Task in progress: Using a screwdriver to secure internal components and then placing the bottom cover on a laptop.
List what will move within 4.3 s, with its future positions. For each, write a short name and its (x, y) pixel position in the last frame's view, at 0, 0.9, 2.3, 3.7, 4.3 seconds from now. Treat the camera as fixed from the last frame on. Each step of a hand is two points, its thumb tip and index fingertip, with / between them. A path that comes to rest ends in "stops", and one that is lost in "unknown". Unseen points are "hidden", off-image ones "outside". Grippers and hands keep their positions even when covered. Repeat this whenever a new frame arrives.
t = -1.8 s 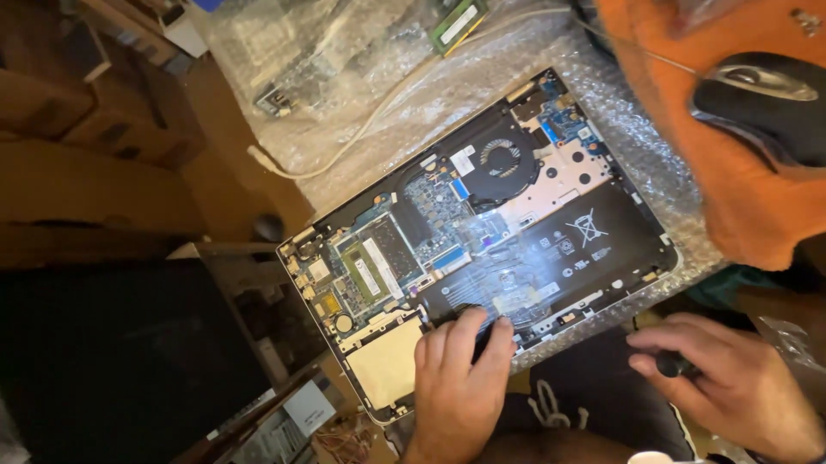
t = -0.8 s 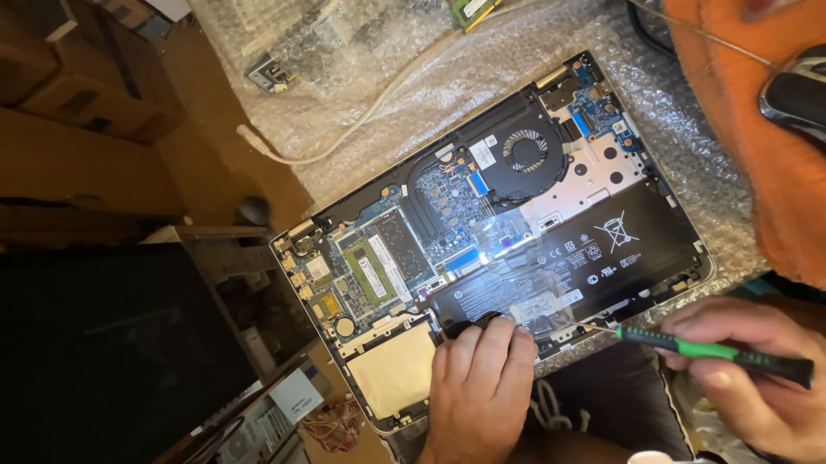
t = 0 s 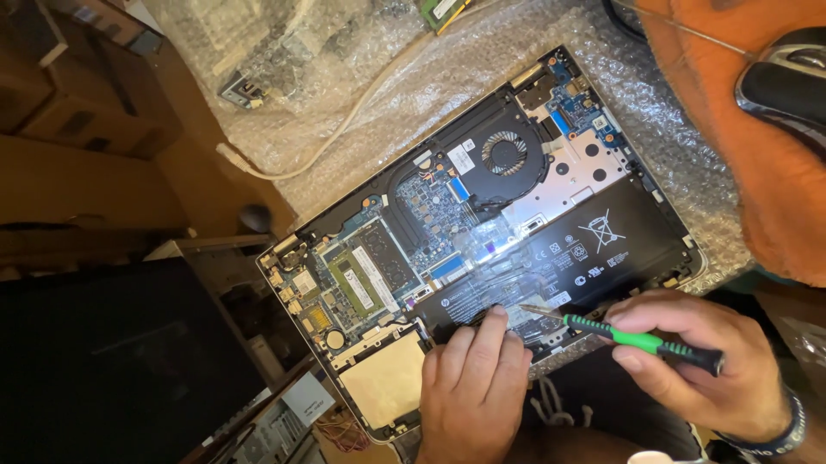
green and black screwdriver: (635, 339) (606, 335) (693, 383) (693, 386) (686, 387)
tiny screw: hidden hidden (522, 355) (528, 372) (526, 367)
left hand: (528, 345)/(516, 339) (507, 343)/(510, 338) (518, 343)/(519, 339) (529, 360)/(523, 352) (534, 360)/(528, 353)
right hand: (620, 352)/(618, 318) (594, 351)/(592, 318) (681, 404)/(680, 357) (687, 405)/(690, 360) (673, 410)/(677, 366)

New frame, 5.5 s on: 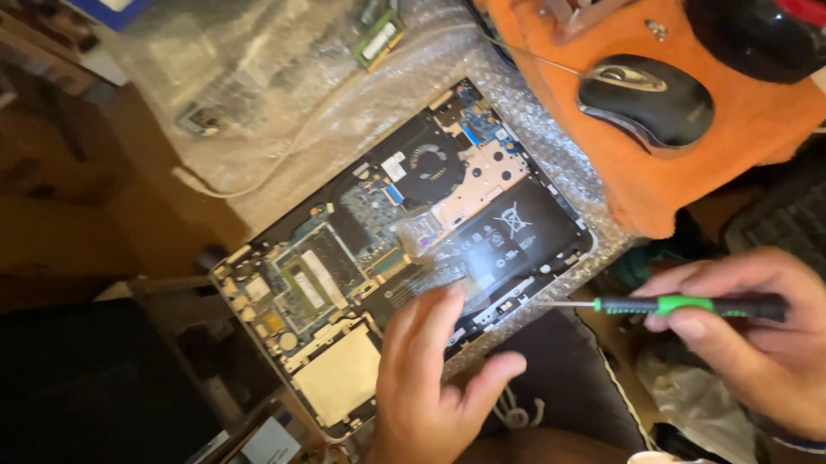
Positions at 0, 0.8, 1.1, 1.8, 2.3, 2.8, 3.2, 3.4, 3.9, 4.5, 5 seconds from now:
green and black screwdriver: (678, 305) (619, 290) (613, 285) (560, 282) (561, 280) (563, 278) (566, 277) (567, 276) (565, 277) (568, 274) (659, 323)
left hand: (522, 359)/(456, 292) (581, 380)/(571, 349) (576, 380)/(566, 352) (552, 369)/(541, 351) (547, 366)/(536, 350) (549, 368)/(537, 352) (549, 368)/(537, 351) (550, 369)/(538, 348) (550, 373)/(538, 356) (551, 376)/(538, 359) (422, 330)/(394, 278)
right hand: (689, 321)/(694, 290) (614, 307)/(626, 278) (610, 303)/(624, 269) (552, 283)/(607, 267) (537, 295)/(587, 256) (549, 295)/(574, 267) (551, 296)/(576, 255) (553, 295)/(571, 252) (559, 284)/(575, 262) (559, 289)/(587, 260) (643, 338)/(650, 307)

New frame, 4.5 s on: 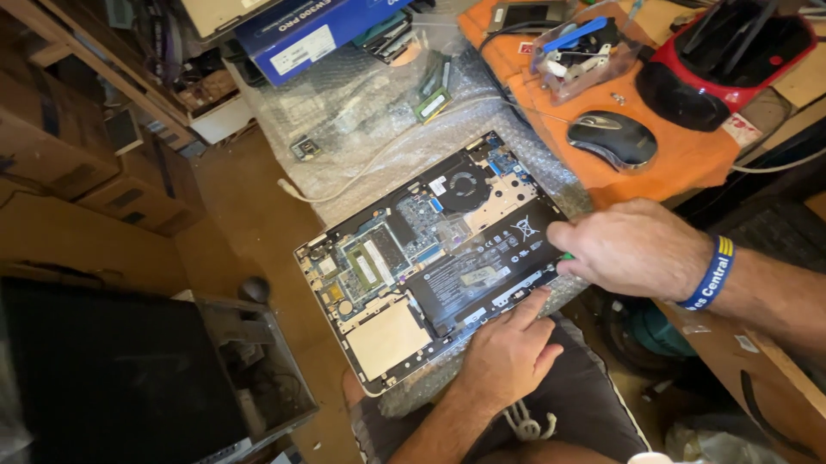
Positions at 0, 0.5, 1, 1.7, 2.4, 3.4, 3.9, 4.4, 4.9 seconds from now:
green and black screwdriver: (567, 256) (628, 275) (508, 290) (513, 296) (512, 272) (554, 293) hidden hidden hidden
small clear plastic bag with label: (472, 260) (472, 260) (474, 257) (478, 263) (435, 219) (378, 120) (365, 121) stops
laptop bottom cover: (232, 12) (232, 12) (232, 12) (232, 12) (232, 12) (232, 12) (232, 12) outside outside
left hand: (556, 350)/(545, 334) (454, 288)/(435, 249) (451, 231)/(442, 201) (461, 235)/(449, 205) (414, 190)/(413, 174) (362, 119)/(359, 105) (261, 78)/(273, 103) (194, 12)/(217, 15) (146, 93)/(151, 87)
right hand: (560, 269)/(580, 246) (619, 288)/(621, 263) (508, 296)/(497, 269) (523, 301)/(507, 292) (507, 283)/(498, 254) (543, 302)/(532, 275) unknown

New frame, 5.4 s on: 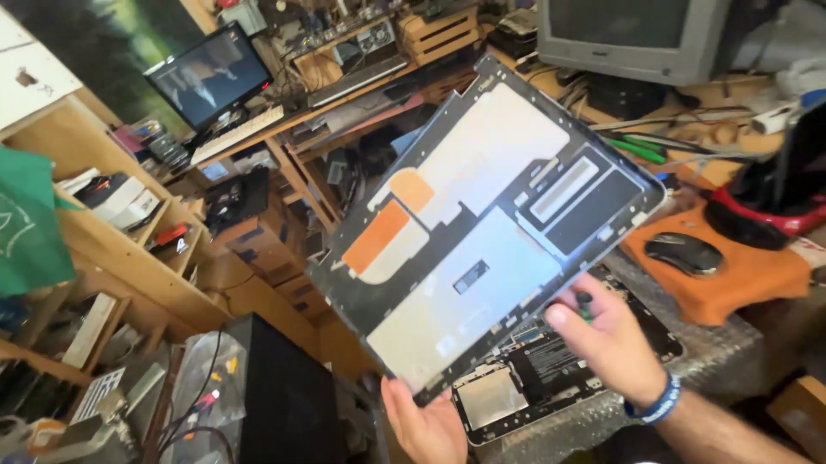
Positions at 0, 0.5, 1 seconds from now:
green and black screwdriver: (583, 305) (612, 296) hidden
laptop bottom cover: (478, 232) (548, 213) (461, 303)
left hand: (393, 381)/(401, 351) (420, 370)/(402, 345) (369, 391)/(404, 271)
right hand: (552, 311)/(559, 299) (581, 288)/(583, 309) (564, 304)/(543, 277)

